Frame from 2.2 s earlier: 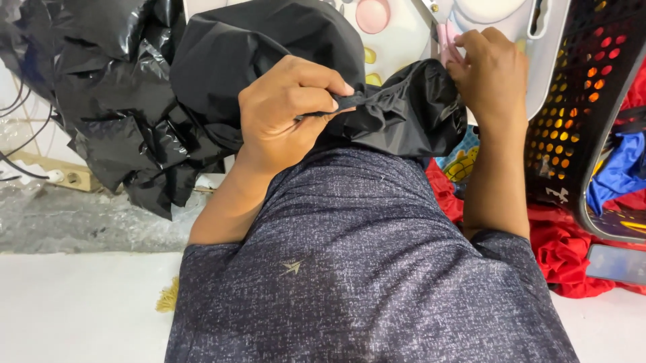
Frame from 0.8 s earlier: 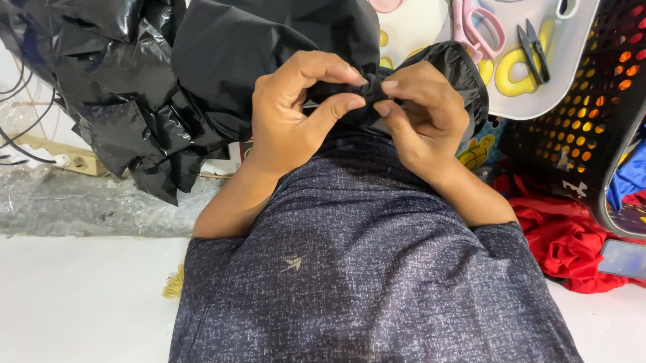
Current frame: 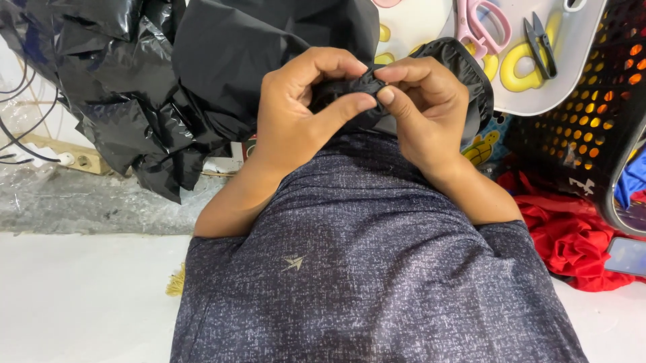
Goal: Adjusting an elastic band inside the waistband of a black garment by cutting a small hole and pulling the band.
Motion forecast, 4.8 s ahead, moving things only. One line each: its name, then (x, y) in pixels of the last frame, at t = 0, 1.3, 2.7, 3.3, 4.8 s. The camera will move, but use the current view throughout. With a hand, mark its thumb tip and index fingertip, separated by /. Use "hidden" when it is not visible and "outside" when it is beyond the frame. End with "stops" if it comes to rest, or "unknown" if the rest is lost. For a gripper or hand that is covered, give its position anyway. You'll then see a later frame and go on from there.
left hand: (373, 97)/(359, 72) (348, 93)/(364, 84) (371, 98)/(382, 68) (384, 89)/(371, 74) (357, 69)/(341, 82)
right hand: (382, 89)/(385, 75) (376, 91)/(390, 82) (394, 79)/(400, 72) (391, 78)/(394, 71) (467, 31)/(484, 20)

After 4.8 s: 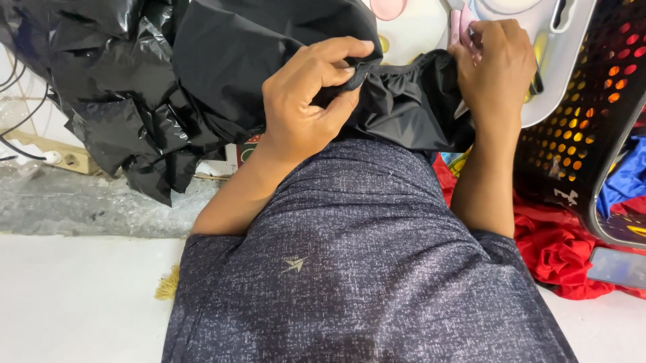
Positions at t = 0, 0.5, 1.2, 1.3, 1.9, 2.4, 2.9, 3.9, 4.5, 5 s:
black garment with elastic waistband: (308, 50) (300, 53) (293, 46) (291, 46) (283, 40) (279, 38) (283, 36) (280, 34) (278, 36) (274, 37)
pink-handled scissors: (460, 20) (460, 15) (544, 38) (530, 64) (410, 111) (411, 109) (416, 105) (419, 114) (409, 113) (439, 98)
left hand: (357, 76)/(342, 88) (354, 77)/(341, 87) (355, 61)/(329, 85) (350, 64)/(320, 85) (335, 58)/(313, 76) (328, 58)/(314, 74) (332, 52)/(321, 70) (339, 53)/(318, 69) (333, 52)/(317, 68) (326, 51)/(305, 74)
right hand: (459, 47)/(474, 37) (469, 50)/(475, 36) (491, 71)/(511, 57) (468, 117)/(504, 86) (388, 159)/(428, 122) (396, 154)/(433, 127) (400, 144)/(434, 126) (396, 160)/(430, 134) (396, 144)/(428, 137) (412, 143)/(450, 127)

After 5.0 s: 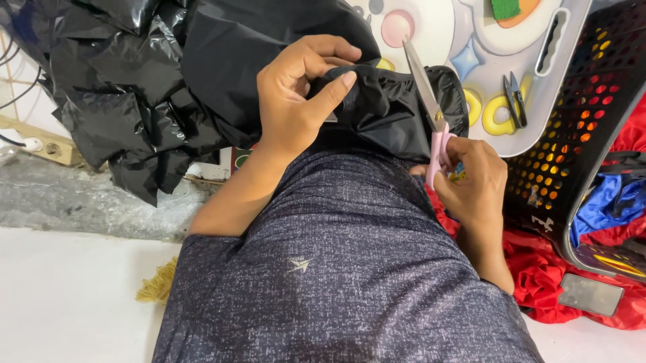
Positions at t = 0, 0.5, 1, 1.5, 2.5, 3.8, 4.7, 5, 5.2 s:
pink-handled scissors: (440, 125) (424, 132) (419, 135) (418, 139) (407, 144) (420, 139) (470, 52) (452, 44) (454, 43)
left hand: (351, 72)/(330, 91) (351, 70)/(342, 82) (353, 78)/(346, 87) (343, 79)/(339, 94) (350, 74)/(335, 94) (370, 87)/(340, 95) (357, 79)/(365, 67) (359, 82)/(366, 83) (362, 86)/(368, 79)
right hand: (412, 164)/(447, 153) (406, 173)/(439, 156) (404, 180)/(441, 160) (407, 176)/(440, 166) (397, 181)/(432, 164) (417, 173)/(452, 156) (481, 94)/(488, 83) (470, 79)/(473, 87) (465, 78)/(471, 86)

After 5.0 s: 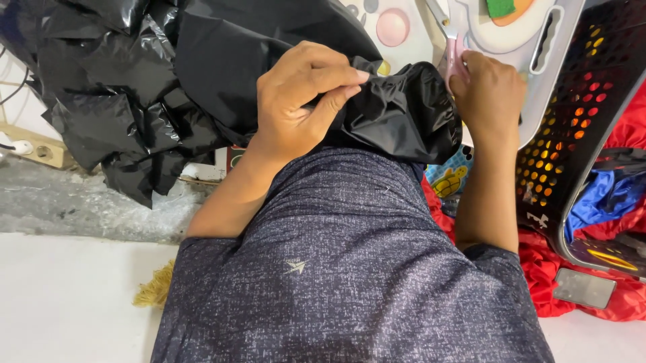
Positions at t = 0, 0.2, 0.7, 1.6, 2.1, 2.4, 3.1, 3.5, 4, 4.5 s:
black garment with elastic waistband: (301, 56) (305, 57) (316, 64) (322, 65) (330, 69) (332, 71) (327, 74) (329, 76) stops
pink-handled scissors: (450, 36) (452, 35) (482, 63) stops
left hand: (355, 77)/(362, 77) (358, 81)/(364, 74) (363, 89)/(365, 83) (367, 94)/(363, 81) (373, 101)/(378, 99) (373, 110)/(386, 90) (368, 98)/(375, 103) (374, 107)/(376, 114) (372, 124)/(375, 116) (375, 123)/(375, 118)
right hand: (466, 73)/(469, 81) (461, 72)/(467, 80) (460, 67)/(472, 77) (456, 50)/(469, 49) (405, 98)/(406, 96) (399, 103)/(406, 93) (407, 102)/(393, 95) (407, 103)/(391, 107) stops

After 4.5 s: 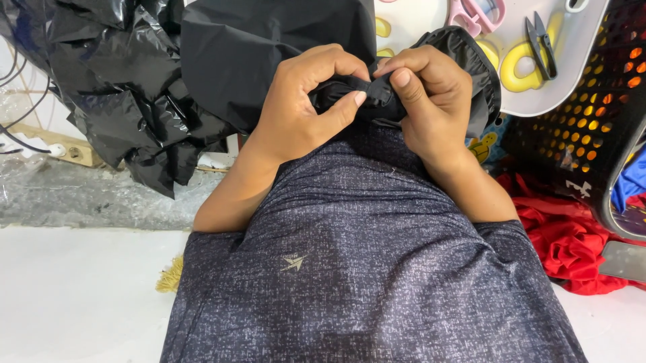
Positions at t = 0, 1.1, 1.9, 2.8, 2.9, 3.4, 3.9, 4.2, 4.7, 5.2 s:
small black thread snips: (541, 46) (541, 46) (542, 38) (411, 98) (410, 99) (409, 99) (405, 101) (403, 102) (399, 103) (406, 101)
left hand: (365, 94)/(364, 88) (375, 90)/(367, 84) (379, 99)/(369, 90) (379, 91)/(377, 83) (379, 91)/(376, 82) (378, 92)/(369, 81) (378, 93)/(364, 82) (377, 93)/(364, 85) (375, 95)/(363, 85) (383, 99)/(372, 89)
right hand: (398, 69)/(383, 72) (393, 66)/(390, 65) (547, 32)/(564, 15) (408, 109)/(428, 87) (406, 108)/(426, 87) (402, 111)/(424, 89) (397, 112)/(417, 93) (393, 113)/(416, 93) (391, 111)/(406, 95) (402, 105)/(415, 90)

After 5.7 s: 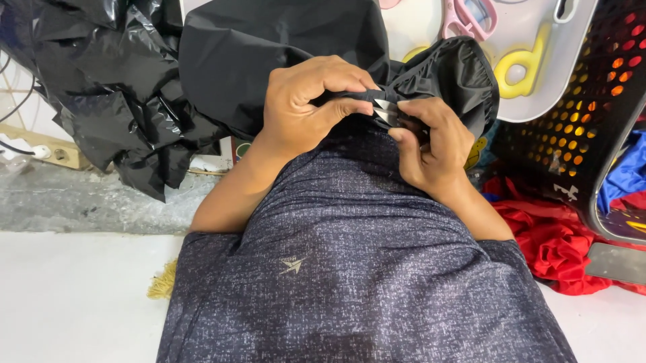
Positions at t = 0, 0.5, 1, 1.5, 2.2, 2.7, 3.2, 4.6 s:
small black thread snips: (400, 117) (399, 118) (397, 115) (397, 113) (414, 113) (397, 109) (416, 108) (419, 103)
right hand: (397, 132)/(405, 107) (397, 133)/(405, 110) (391, 128)/(404, 105) (393, 128)/(404, 104) (413, 127)/(424, 100) (393, 118)/(405, 100) (414, 123)/(428, 95) (419, 115)/(429, 91)

